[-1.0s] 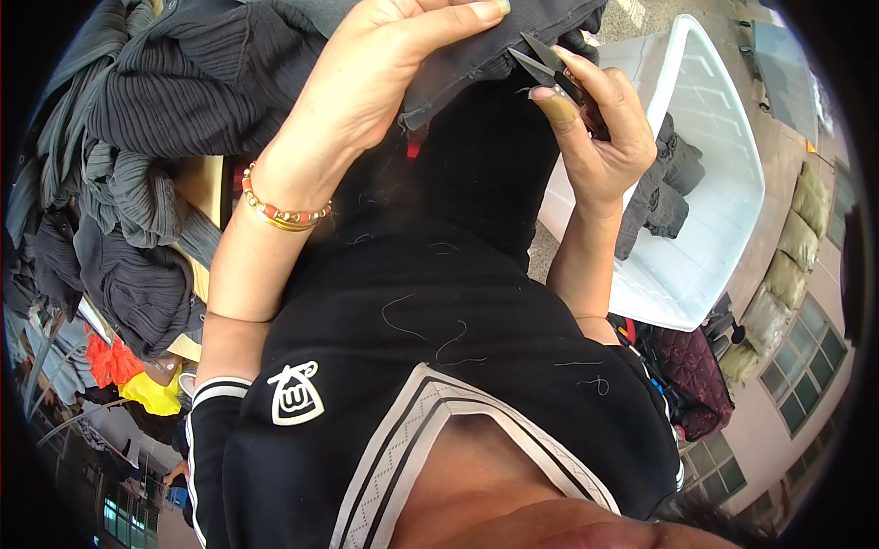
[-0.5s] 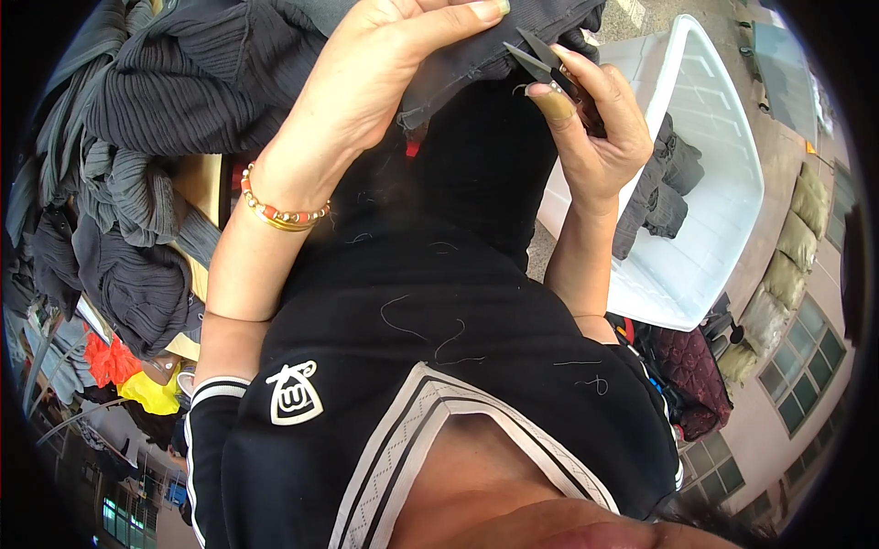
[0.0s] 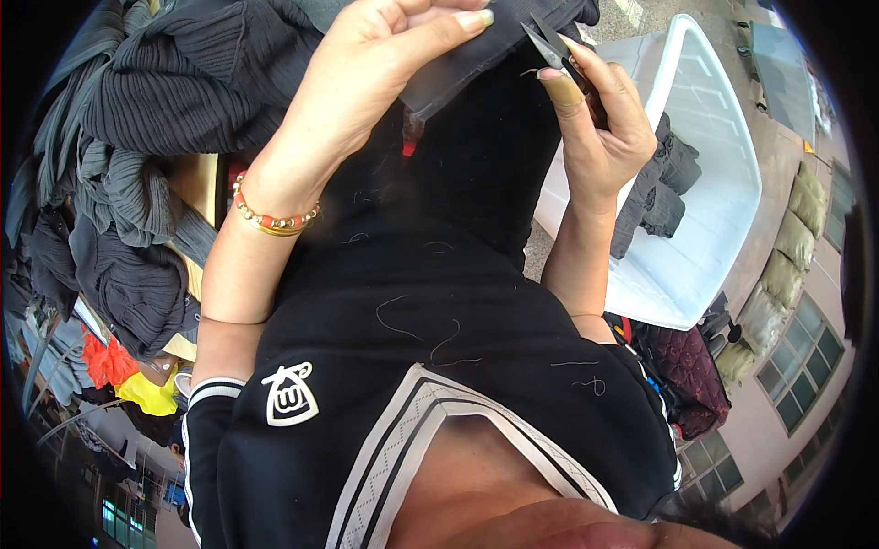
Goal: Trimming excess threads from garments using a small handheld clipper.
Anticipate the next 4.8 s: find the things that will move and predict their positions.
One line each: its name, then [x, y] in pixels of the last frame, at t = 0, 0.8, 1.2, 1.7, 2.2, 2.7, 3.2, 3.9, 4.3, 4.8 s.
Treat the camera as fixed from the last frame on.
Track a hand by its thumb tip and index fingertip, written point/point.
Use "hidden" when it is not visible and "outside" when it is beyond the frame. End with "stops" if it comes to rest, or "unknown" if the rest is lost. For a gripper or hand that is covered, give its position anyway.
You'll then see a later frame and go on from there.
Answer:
small metal thread clipper: [564, 63] [568, 59] [543, 67] [537, 69] [536, 72] [533, 68] [551, 51] [550, 60] [542, 65] [533, 73]
dark grey garment: [481, 47] [490, 11] [494, 4] [491, 8] [492, 8] [491, 6] [506, 6] stops
left hand: [483, 3]/outside [443, 36]/[463, 32] [451, 35]/[468, 30] [452, 37]/[469, 32] [449, 36]/[473, 27] [454, 43]/[469, 20] [475, 54]/[489, 25] [479, 71]/[485, 57] [466, 68]/[468, 54] [456, 69]/[458, 58]
right hand: [529, 78]/[562, 41] [532, 75]/[564, 38] [518, 88]/[544, 45] [511, 88]/[536, 48] [511, 91]/[534, 51] [504, 91]/[529, 48] [533, 67]/[548, 35] [585, 57]/[520, 61] [573, 62]/[494, 65] [555, 72]/[487, 65]

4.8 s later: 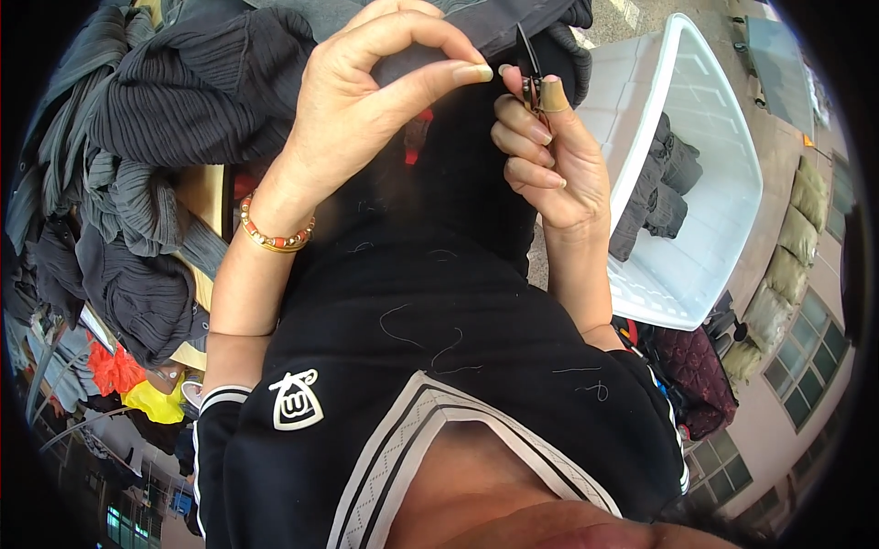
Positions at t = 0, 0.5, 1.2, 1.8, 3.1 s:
small metal thread clipper: [532, 80] [529, 77] [528, 69] [480, 96] [482, 94]
dark grey garment: [488, 22] [482, 18] [479, 19] [457, 24] [457, 29]
left hand: [456, 78]/[458, 67] [437, 23]/[441, 22] [433, 15]/[442, 19] [412, 1]/outside [411, 24]/outside
right hand: [553, 78]/[487, 73] [522, 101]/[526, 59] [514, 88]/[519, 51] [463, 130]/[474, 74] [468, 127]/[479, 71]

